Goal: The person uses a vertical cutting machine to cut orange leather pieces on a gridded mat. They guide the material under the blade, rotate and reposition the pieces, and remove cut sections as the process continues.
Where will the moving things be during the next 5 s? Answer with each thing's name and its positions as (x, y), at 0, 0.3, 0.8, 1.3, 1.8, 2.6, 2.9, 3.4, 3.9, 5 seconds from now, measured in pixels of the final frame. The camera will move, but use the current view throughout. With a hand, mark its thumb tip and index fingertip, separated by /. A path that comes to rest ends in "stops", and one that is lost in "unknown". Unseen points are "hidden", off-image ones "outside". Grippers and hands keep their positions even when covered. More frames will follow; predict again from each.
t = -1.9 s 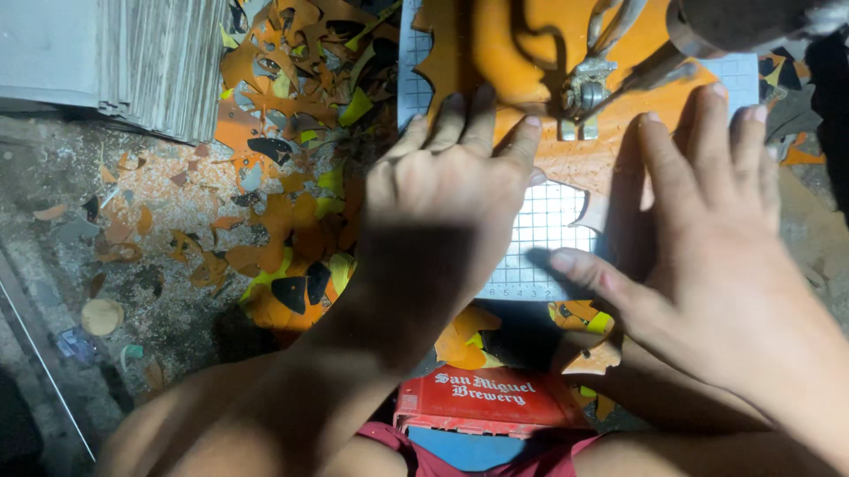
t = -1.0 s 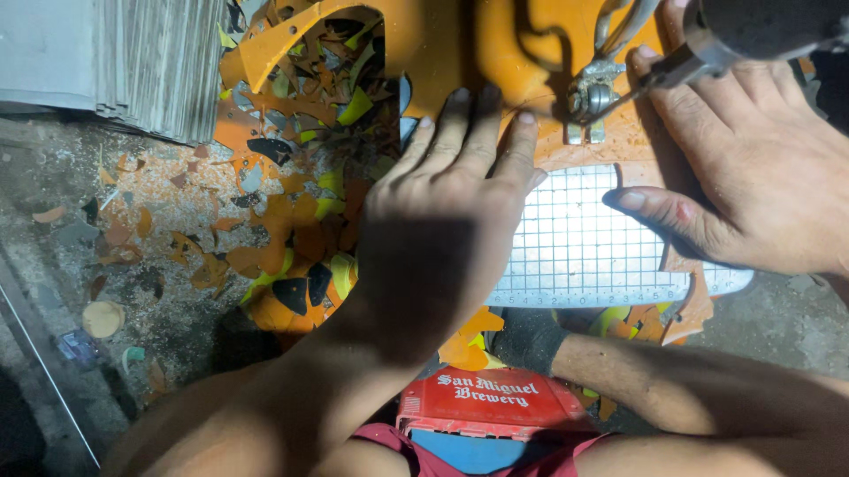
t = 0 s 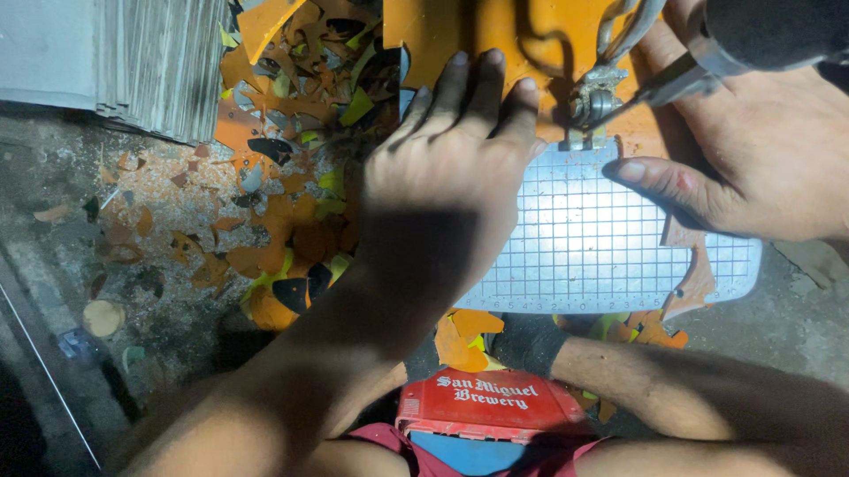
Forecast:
large irregular orange leather sheet: (544, 64) (590, 28) (671, 173) (611, 216) (592, 204) (573, 191) (581, 186) (591, 179) (581, 168) (559, 191)
left hand: (521, 141)/(516, 84) (516, 118)/(510, 67) (523, 373)/(516, 326) (528, 289)/(523, 191) (533, 289)/(516, 188) (512, 275)/(509, 211) (500, 254)/(498, 183) (454, 172)/(493, 156) (440, 138)/(451, 130) (512, 306)/(477, 221)
right hand: (624, 171)/(643, 7) (638, 134)/(641, 33) (597, 328)/(665, 207) (710, 310)/(678, 152) (698, 283)/(665, 118) (671, 272)/(653, 109) (631, 286)/(660, 120) (635, 296)/(656, 158) (573, 289)/(650, 153) (689, 290)/(633, 243)

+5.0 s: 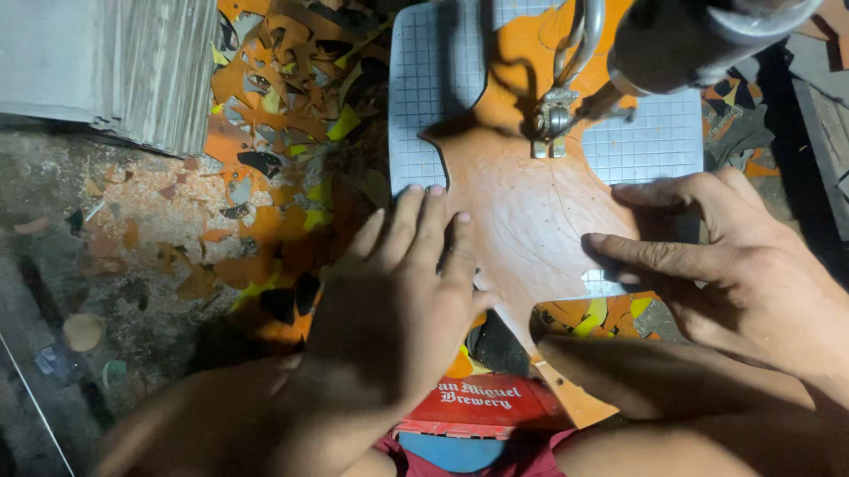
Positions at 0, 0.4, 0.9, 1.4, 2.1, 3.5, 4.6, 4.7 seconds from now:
large irregular orange leather sheet: (531, 192) (530, 195) (527, 184) (529, 170) (523, 158) (537, 114) (559, 62) (560, 59)
left hand: (488, 299)/(455, 219) (487, 317)/(468, 244) (467, 265)/(460, 212) (459, 244)/(461, 199) (503, 259)/(466, 239) (462, 200)/(454, 163) (500, 159)/(506, 109) (502, 151)/(512, 102)
right hand: (648, 283)/(597, 239) (655, 251)/(621, 219) (648, 250)/(615, 214) (632, 234)/(608, 201) (610, 223)/(605, 188) (601, 195)/(608, 171) (594, 183)/(613, 151) (594, 182)/(613, 148)

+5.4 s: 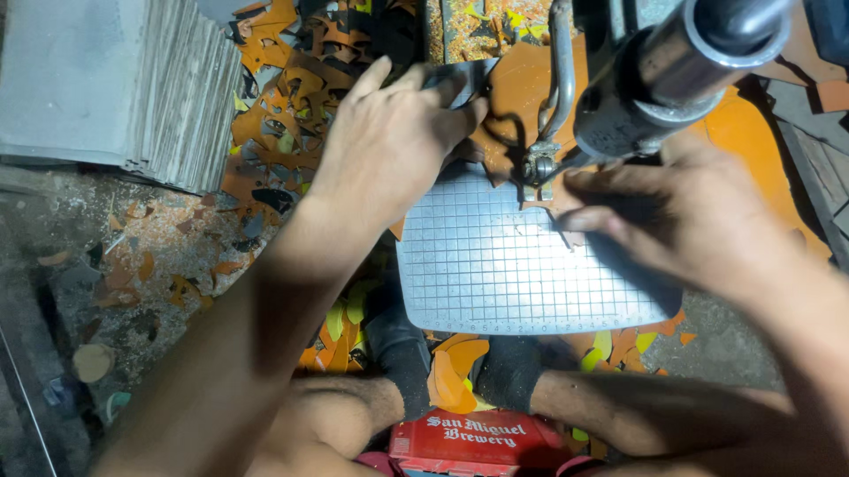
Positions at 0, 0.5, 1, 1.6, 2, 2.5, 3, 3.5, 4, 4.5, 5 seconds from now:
large irregular orange leather sheet: (531, 106) (539, 119) (580, 167) (611, 182) (604, 221) (608, 246) (609, 260) (612, 268) (616, 239) (639, 181) (515, 71)
small orange leather cutout: hidden hidden hidden hidden hidden hidden hidden hidden (455, 95) (493, 236) (528, 362)
left hand: (461, 116)/(478, 114) (457, 107)/(451, 125) (469, 83)/(458, 101) (458, 155)/(456, 146) (515, 309)/(506, 232) (518, 289)/(501, 214) (509, 259)/(494, 198) (506, 246)/(496, 188) (442, 169)/(426, 127) (446, 62)/(462, 49) (349, 157)/(344, 131)
right hand: (574, 229)/(577, 177) (590, 213)/(580, 114) (598, 214)/(587, 122) (588, 219)/(597, 145) (570, 241)/(604, 178) (556, 238)/(604, 176) (557, 216)/(602, 167) (559, 200)/(606, 164) (576, 153)/(589, 126) (611, 153)/(602, 124) (611, 391)/(558, 335)

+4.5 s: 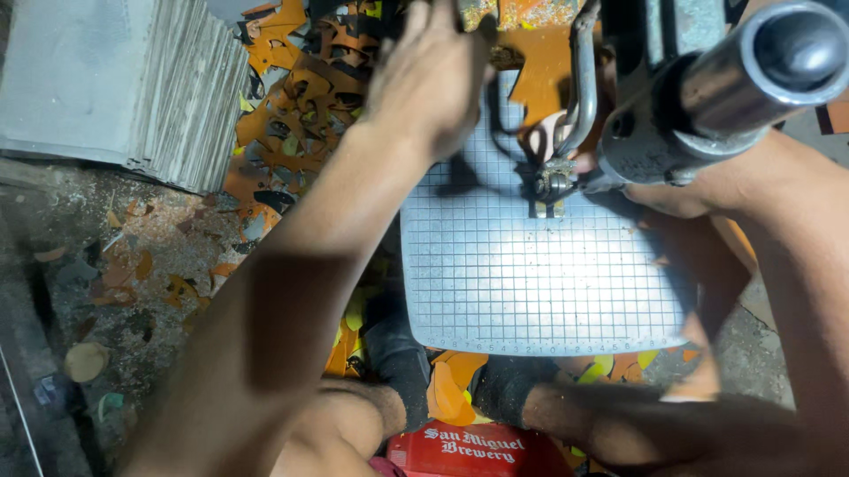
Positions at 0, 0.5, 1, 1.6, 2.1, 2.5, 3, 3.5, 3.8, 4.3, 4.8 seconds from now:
large irregular orange leather sheet: (650, 199) (530, 90) (496, 205) (500, 174) (496, 160) (494, 156) (486, 160) (461, 156) (452, 149) (438, 153) (406, 202)
small orange leather cutout: (506, 251) (539, 378) hidden hidden hidden hidden hidden hidden hidden hidden hidden
left hand: (461, 80)/(476, 67) (364, 172)/(359, 146) (426, 331)/(438, 285) (443, 251)/(475, 193) (433, 197)/(477, 172) (427, 193)/(469, 165) (448, 230)/(459, 184) (482, 256)/(477, 195) (489, 260)/(481, 198) (486, 259)/(470, 206) (508, 291)/(488, 235)
right hand: (622, 170)/(613, 142) (624, 410)/(570, 352) (595, 317)/(589, 278) (569, 251)/(582, 225) (570, 243)/(578, 217) (569, 235)/(576, 208) (579, 213)/(590, 186) (582, 193)/(588, 172) (584, 189)/(591, 175) (569, 320)/(583, 275) (621, 282)/(615, 256)

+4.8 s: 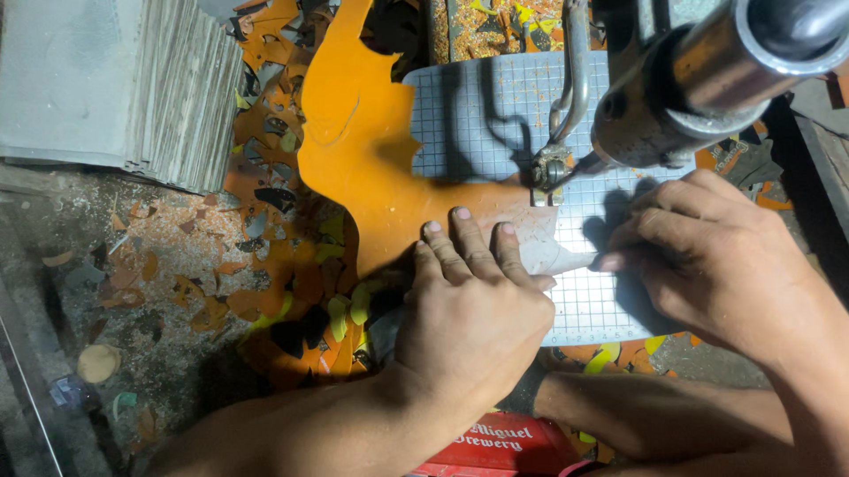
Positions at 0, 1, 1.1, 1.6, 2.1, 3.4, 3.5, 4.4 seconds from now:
large irregular orange leather sheet: (405, 192) (513, 277) (513, 274) (507, 262) (515, 250) (517, 232) (516, 229) (522, 212)
left hand: (510, 282)/(488, 225) (490, 380)/(489, 300) (484, 380)/(485, 298) (478, 360)/(482, 279) (486, 347)/(489, 267) (531, 312)/(511, 231) (536, 307)/(513, 229) (584, 277)/(529, 213)
right hand: (626, 272)/(619, 246) (600, 313)/(620, 217) (587, 333)/(609, 231) (557, 324)/(599, 223) (575, 304)/(604, 216) (592, 238)/(639, 158) (595, 231)/(639, 154) (599, 191)/(620, 126)

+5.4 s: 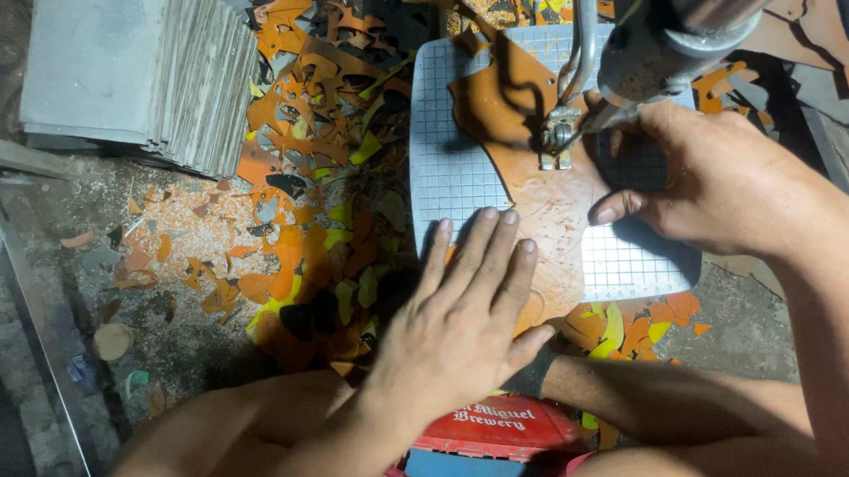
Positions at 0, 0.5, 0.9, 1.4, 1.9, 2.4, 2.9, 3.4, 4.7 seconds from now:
large irregular orange leather sheet: (541, 199) (547, 190) (553, 174) (562, 182) (559, 170) (552, 155) (542, 130) (543, 81) (629, 238)
left hand: (548, 331)/(522, 243) (601, 320)/(550, 242) (600, 324)/(588, 263) (489, 206)/(489, 143) (504, 201)/(496, 132) (505, 189)/(507, 120) (509, 173)/(509, 103) (489, 142)/(505, 89) (477, 412)/(458, 391)
right hand: (618, 210)/(634, 145) (602, 176)/(647, 123) (591, 238)/(604, 184) (560, 280)/(623, 182) (575, 234)/(610, 148) (581, 212)/(604, 130) (583, 194)/(606, 122) (584, 165)/(611, 110) (598, 312)/(662, 231)

